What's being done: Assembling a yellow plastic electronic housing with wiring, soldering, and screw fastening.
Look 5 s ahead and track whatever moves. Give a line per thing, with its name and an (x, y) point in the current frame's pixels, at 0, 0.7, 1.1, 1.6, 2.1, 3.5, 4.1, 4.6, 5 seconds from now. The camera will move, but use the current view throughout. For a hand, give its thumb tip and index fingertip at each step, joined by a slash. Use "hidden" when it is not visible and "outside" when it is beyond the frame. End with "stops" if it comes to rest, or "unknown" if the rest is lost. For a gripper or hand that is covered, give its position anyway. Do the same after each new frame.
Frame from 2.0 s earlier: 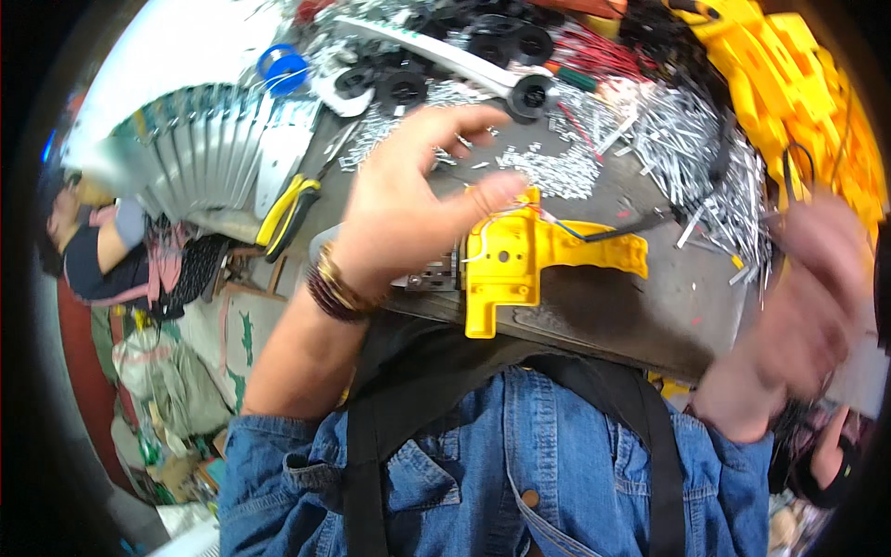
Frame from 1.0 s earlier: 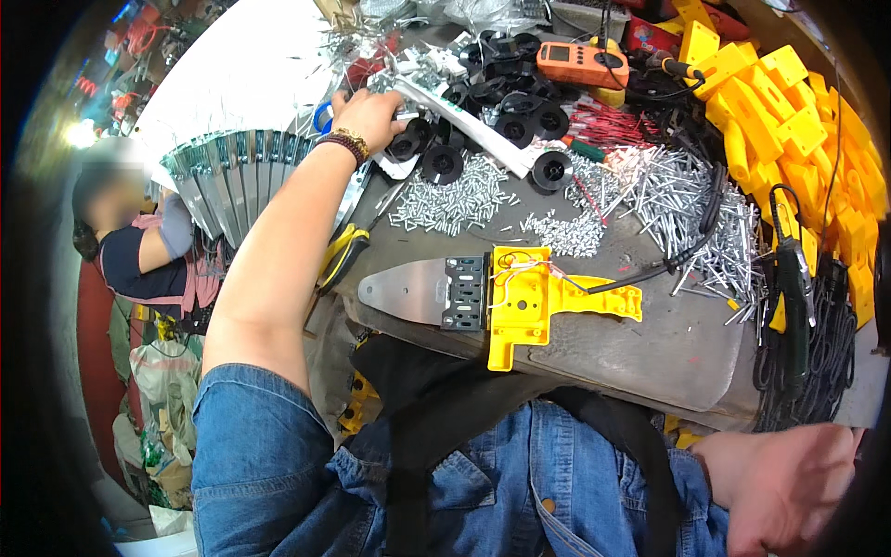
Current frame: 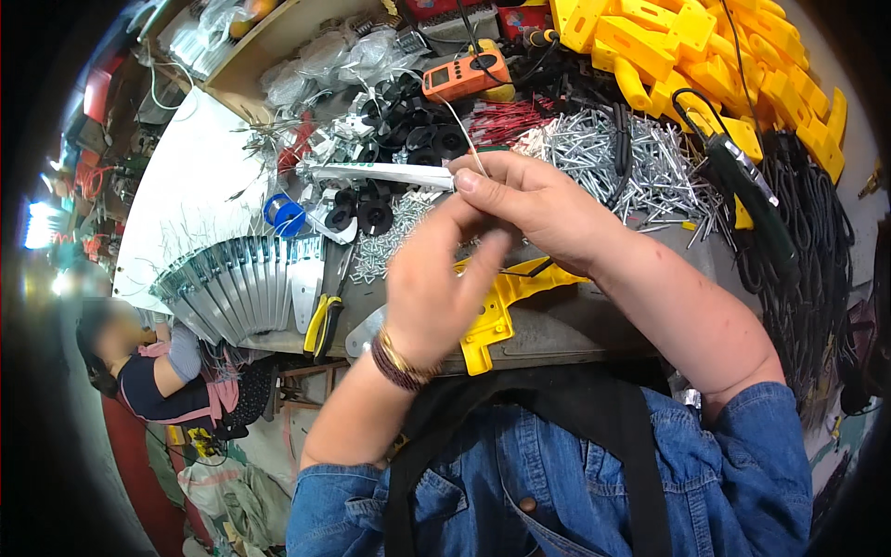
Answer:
white thermostat with thin metal probe: (480, 181) hidden hidden hidden hidden (617, 334) hidden hidden hidden
left hand: (494, 239)/(484, 207) (460, 393)/(449, 389) (456, 407)/(454, 399) (436, 365)/(406, 284) (439, 362)/(407, 285) (443, 356)/(411, 285) stops
right hand: (461, 181)/(440, 182) (547, 384)/(508, 375) (576, 383)/(527, 380) (619, 303)/(576, 292) (583, 321)/(544, 309) (564, 333)/(519, 333) (567, 322)/(515, 307) (557, 314)/(515, 308) (558, 316)/(507, 307)

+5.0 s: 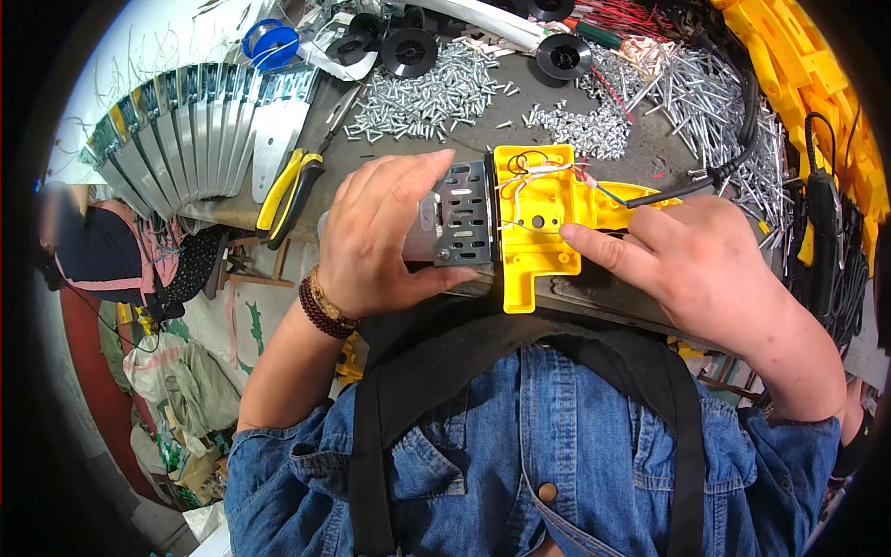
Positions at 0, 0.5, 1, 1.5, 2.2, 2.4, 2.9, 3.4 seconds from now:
yellow plastic housing with metal plate and wiring: (537, 223) (532, 230) (536, 203) (536, 204) (533, 203) (532, 203) (526, 215) (526, 219)
white thermostat with thin metal probe: hidden hidden (584, 384) (569, 380) (595, 326) (573, 296) (552, 205) (544, 205)
left hand: (460, 266)/(446, 156) (479, 283)/(480, 182) (493, 247)/(499, 213) (508, 254)/(504, 220) (501, 255)/(499, 219) (500, 258)/(498, 216) stops
right hand: (640, 267)/(582, 230) (602, 234)/(548, 199) (542, 314)/(513, 227) (586, 411)/(553, 334) (601, 367)/(588, 264) (572, 328)/(579, 254) (564, 234)/(555, 169) (557, 228)/(544, 182)

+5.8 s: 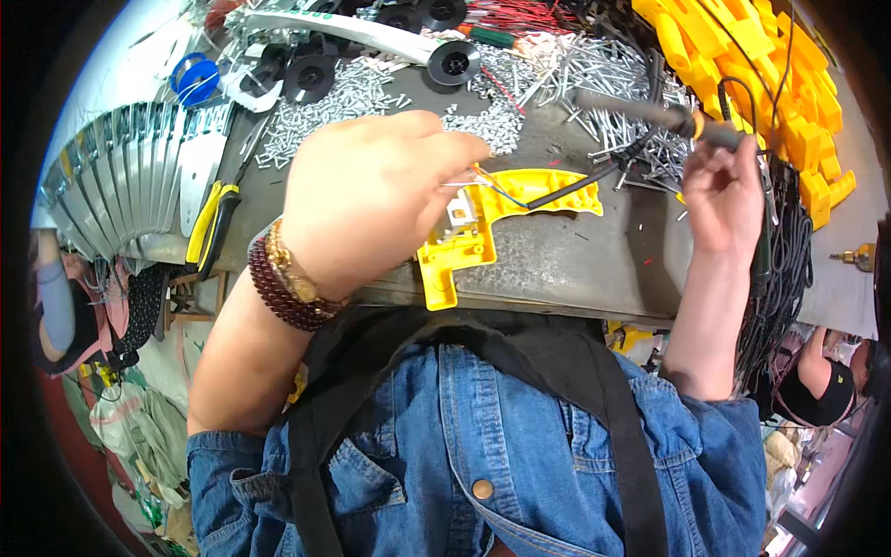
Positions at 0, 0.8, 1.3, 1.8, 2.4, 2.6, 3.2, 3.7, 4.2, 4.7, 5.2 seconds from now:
white thermostat with thin metal probe: (459, 210) (459, 210) (459, 210) (446, 228) (445, 250) (441, 240) (443, 243) stops
soldering iron with black and yellow handle: (693, 125) (597, 60) (590, 96) (542, 63) (590, 90) (609, 117) (517, 70) (675, 141) (617, 212) stops
thin solder wire: (457, 184) (389, 228) (345, 210) (302, 192) (326, 185) (331, 185) (323, 188) (310, 186) (425, 258) stops
left hand: (459, 176)/(468, 158) (408, 190)/(407, 174) (431, 241)/(398, 185) (438, 251)/(428, 204) (453, 268)/(445, 228) (452, 255)/(441, 212) (440, 252)/(465, 203) (436, 268)/(421, 198) (398, 243)/(400, 228) (418, 246)/(423, 218) (421, 249)/(427, 218)
right hand: (752, 140)/(729, 126) (700, 85)/(671, 71) (711, 121)/(681, 103) (658, 85)/(631, 74) (697, 125)/(670, 107) (723, 156)/(695, 133) (641, 90)/(617, 80) (745, 165)/(719, 144) (732, 192)/(695, 168) stops

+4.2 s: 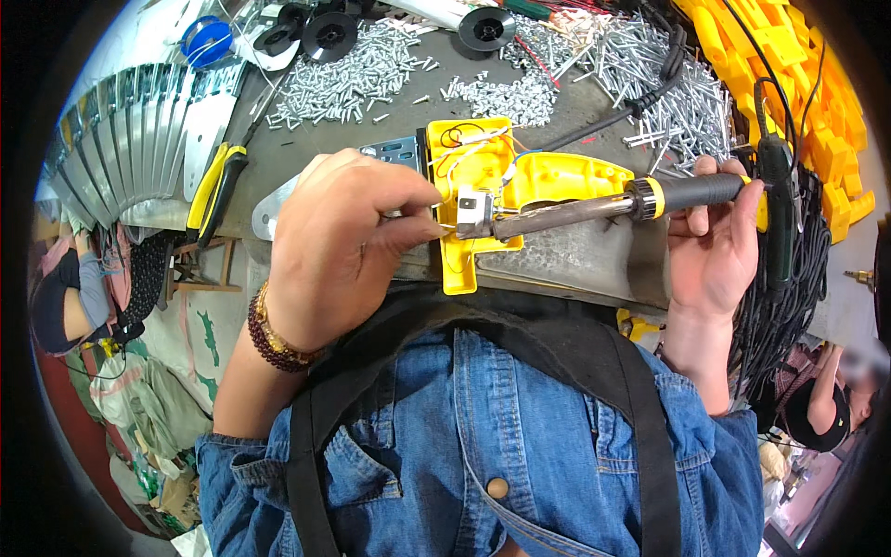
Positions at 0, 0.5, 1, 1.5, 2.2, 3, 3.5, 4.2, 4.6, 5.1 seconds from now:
thin solder wire: (448, 227) (447, 226) (453, 227) (460, 224) (257, 160) stops
left hand: (417, 211)/(421, 195) (438, 216)/(446, 185) (441, 219)/(451, 185) (449, 218)/(457, 191) (428, 130)/(442, 67) (440, 198)/(438, 183) (464, 174)/(488, 154) (414, 186)/(434, 187) (409, 203)/(441, 200) (436, 214)/(461, 164)
right hand: (763, 191)/(729, 161) (766, 192)/(731, 158) (770, 194)/(734, 160) (774, 196)/(736, 161) (773, 195)/(729, 158) (771, 193)/(726, 158) (771, 198)/(727, 158) (773, 194)/(727, 156) (773, 198)/(727, 157) (784, 201)/(742, 159)

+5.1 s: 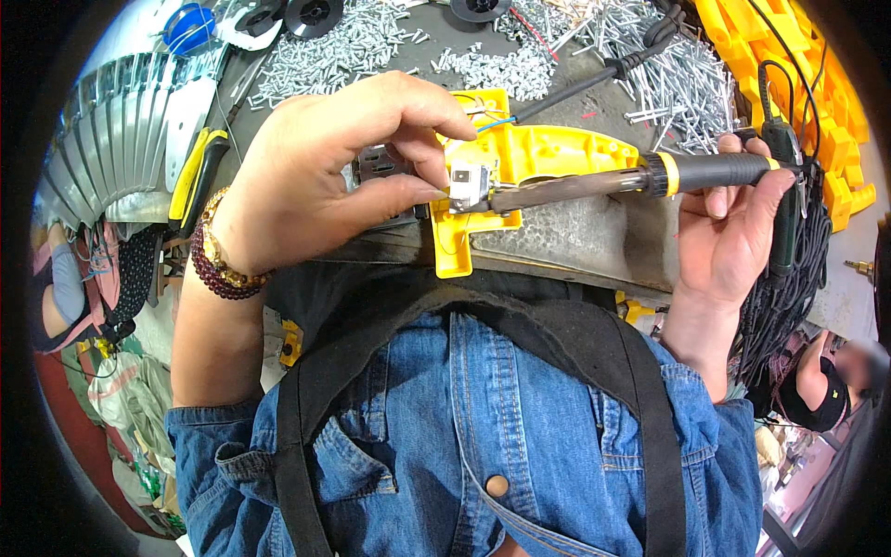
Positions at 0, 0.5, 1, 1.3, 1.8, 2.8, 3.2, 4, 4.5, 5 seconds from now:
soldering iron with black and yellow handle: (661, 174) (671, 165) (647, 162) (652, 162) (664, 154) (661, 156) (659, 158) (658, 158) (658, 158) (666, 151)
right hand: (792, 186)/(748, 140) (795, 178)/(756, 132) (772, 163)/(729, 125) (772, 163)/(732, 125) (752, 146)/(718, 117) (753, 149)/(718, 124) (751, 148)/(718, 124) (750, 148)/(714, 118) (750, 148)/(715, 119) (780, 168)/(744, 125)

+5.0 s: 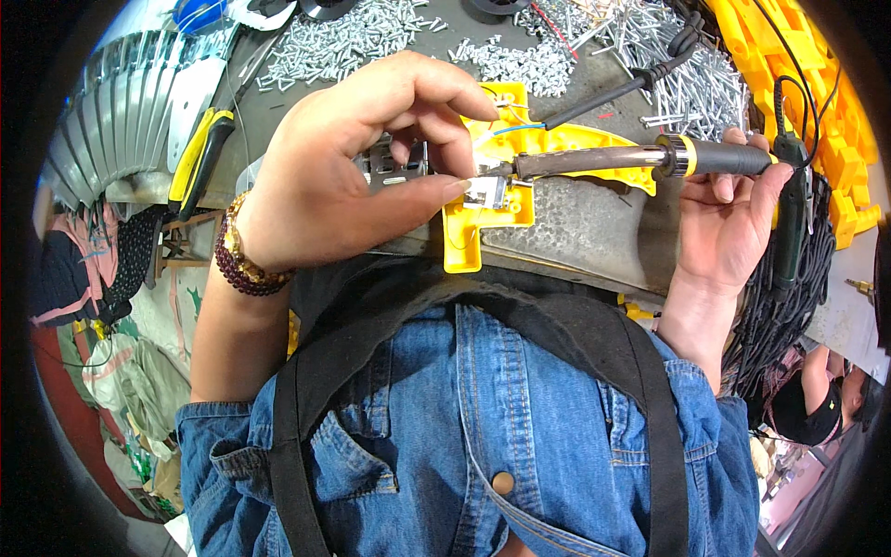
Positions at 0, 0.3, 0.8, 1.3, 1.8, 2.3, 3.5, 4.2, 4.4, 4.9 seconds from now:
thin solder wire: (244, 134) (244, 134) (239, 133) (227, 145) (393, 150) (466, 153) (471, 163) (418, 116) hidden hidden
left hand: (440, 188)/(476, 110) (419, 192)/(455, 106) (278, 235)/(279, 211) (251, 214)/(245, 198) (369, 156)/(382, 132) (433, 153)/(445, 120) (442, 164)/(443, 138) (373, 127)/(374, 93) (383, 103)/(394, 62) (439, 120)/(449, 103)
right hand: (791, 181)/(757, 135) (787, 175)/(753, 133) (780, 177)/(750, 134) (779, 178)/(748, 137) (779, 174)/(747, 133) (784, 176)/(754, 133) (796, 196)/(771, 141) (794, 201)/(769, 143) (791, 198)/(770, 143) (786, 189)/(770, 138)

